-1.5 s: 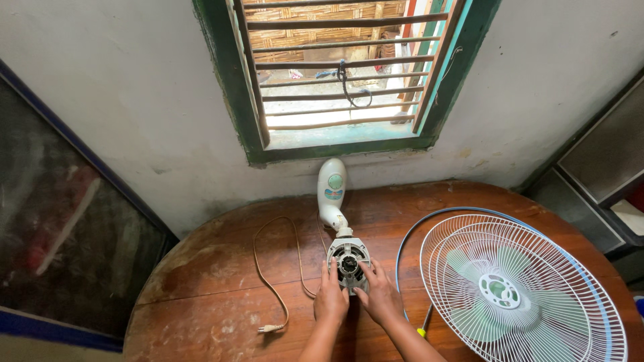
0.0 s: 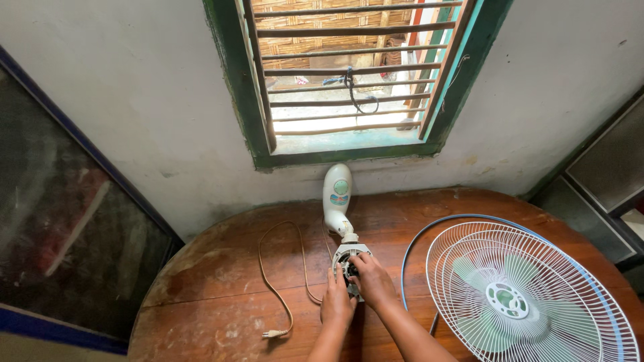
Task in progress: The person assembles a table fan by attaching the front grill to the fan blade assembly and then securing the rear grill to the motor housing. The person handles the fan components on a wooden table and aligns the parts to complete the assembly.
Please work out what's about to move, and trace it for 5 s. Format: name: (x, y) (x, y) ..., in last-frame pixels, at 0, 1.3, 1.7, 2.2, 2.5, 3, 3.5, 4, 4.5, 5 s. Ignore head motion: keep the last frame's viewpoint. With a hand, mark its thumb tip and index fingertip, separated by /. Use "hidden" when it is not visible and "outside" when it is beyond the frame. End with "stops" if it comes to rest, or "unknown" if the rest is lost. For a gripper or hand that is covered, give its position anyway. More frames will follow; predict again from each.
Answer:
left hand: (352, 301)/(336, 263) (352, 300)/(328, 270) (350, 301)/(326, 273) (343, 289)/(334, 275) (342, 285)/(335, 275) (341, 285)/(337, 279) (341, 285)/(337, 279) (350, 294)/(332, 256) stops
right hand: (352, 280)/(350, 260) (368, 288)/(370, 280) (368, 288)/(371, 279) (368, 282)/(375, 270) (370, 279)/(371, 265) (371, 280)/(373, 265) (370, 280)/(373, 264) (361, 287)/(373, 252) (361, 296)/(372, 253) (363, 301)/(370, 249)

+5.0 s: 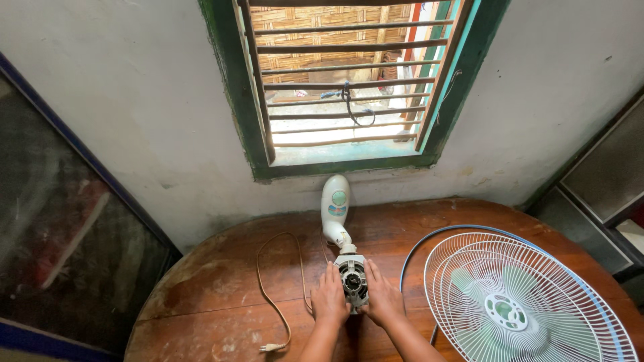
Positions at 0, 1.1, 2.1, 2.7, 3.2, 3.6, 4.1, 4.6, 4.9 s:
left hand: (348, 307)/(333, 263) (340, 292)/(342, 255) (338, 289)/(339, 258) (340, 288)/(340, 257) (339, 289)/(340, 258) (345, 307)/(338, 264) (344, 317)/(338, 280) (348, 329)/(339, 286) (348, 340)/(343, 294)
right hand: (361, 312)/(368, 259) (363, 311)/(361, 257) (365, 304)/(363, 259) (367, 303)/(364, 260) (363, 311)/(363, 261) (363, 311)/(369, 266) (366, 312)/(366, 277) (367, 323)/(364, 282) (367, 330)/(364, 294)

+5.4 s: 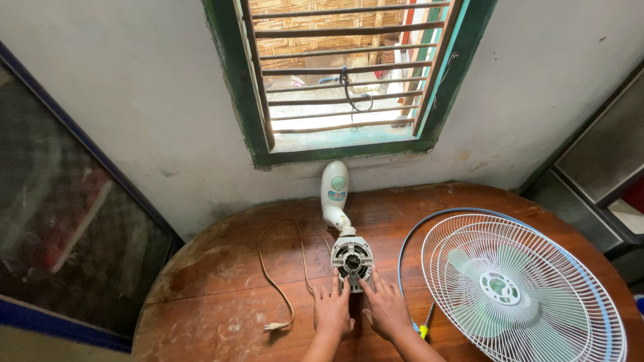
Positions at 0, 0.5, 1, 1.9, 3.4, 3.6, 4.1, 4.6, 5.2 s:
left hand: (350, 324)/(344, 277) (354, 321)/(348, 283) (348, 321)/(347, 279) (339, 294)/(330, 260) (347, 287)/(337, 240) (348, 287)/(338, 241) (348, 282)/(331, 243) (350, 278)/(331, 242) (356, 267)/(338, 242)
right hand: (366, 313)/(362, 280) (364, 314)/(357, 278) (364, 312)/(357, 275) (368, 292)/(375, 257) (363, 291)/(367, 241) (359, 285)/(366, 240) (354, 274)/(361, 247) (352, 274)/(362, 246) (352, 257)/(367, 242)

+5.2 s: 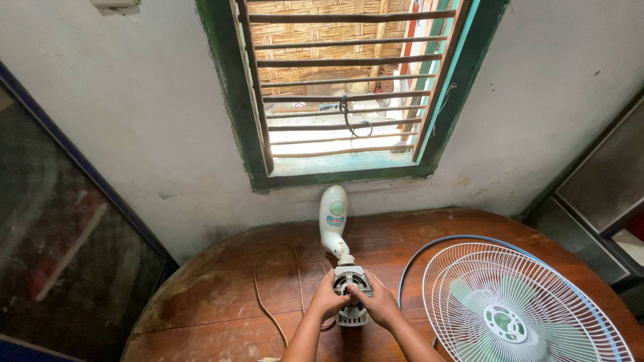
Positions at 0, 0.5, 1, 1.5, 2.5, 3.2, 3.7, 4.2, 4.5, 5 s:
left hand: (356, 298)/(337, 269) (357, 310)/(332, 263) (354, 307)/(338, 265) (350, 322)/(329, 272) (346, 322)/(329, 272) (346, 328)/(332, 270) (355, 325)/(332, 270) (344, 332)/(330, 278) (345, 327)/(327, 281) (345, 328)/(321, 284)
right hand: (351, 287)/(367, 270) (361, 283)/(366, 266) (365, 292)/(365, 268) (358, 319)/(372, 272) (354, 328)/(372, 272) (359, 332)/(366, 266) (359, 328)/(362, 267) (358, 335)/(367, 271) (357, 331)/(371, 276) (355, 329)/(376, 278)

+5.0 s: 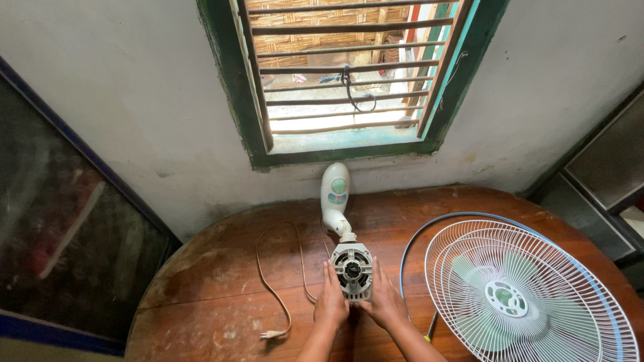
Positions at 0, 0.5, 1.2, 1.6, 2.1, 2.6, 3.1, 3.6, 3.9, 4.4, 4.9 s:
left hand: (348, 304)/(324, 262) (348, 302)/(323, 263) (349, 298)/(341, 288) (349, 297)/(341, 288) (350, 299)/(343, 296) (347, 291)/(338, 290) (346, 292)/(334, 289) (335, 281)/(329, 266) (336, 280)/(329, 267) (335, 267)/(332, 259) (333, 270)/(332, 259)
right hand: (357, 305)/(379, 256) (359, 303)/(380, 261) (362, 299)/(368, 290) (363, 297)/(369, 289) (362, 300)/(367, 296) (366, 290)/(370, 290) (366, 291)/(371, 290) (369, 281)/(373, 272) (369, 282)/(373, 272) (371, 265)/(368, 260) (371, 266)/(369, 262)

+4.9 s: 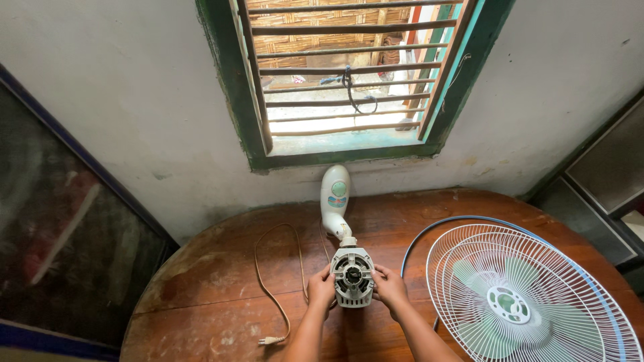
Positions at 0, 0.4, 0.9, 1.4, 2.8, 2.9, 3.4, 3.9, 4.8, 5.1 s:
left hand: (333, 274)/(332, 263) (342, 272)/(333, 251) (342, 270)/(336, 247) (339, 273)/(342, 246) (340, 297)/(345, 251) (339, 294)/(347, 252) (339, 287)/(347, 253) (340, 282)/(347, 253) (339, 302)/(332, 260) (338, 307)/(332, 263)
right hand: (372, 271)/(370, 267) (366, 267)/(368, 257) (363, 267)/(372, 252) (362, 269)/(368, 248) (363, 304)/(355, 252) (363, 304)/(355, 253) (365, 300)/(356, 254) (363, 298)/(354, 254) (362, 304)/(370, 259) (366, 309)/(372, 263)

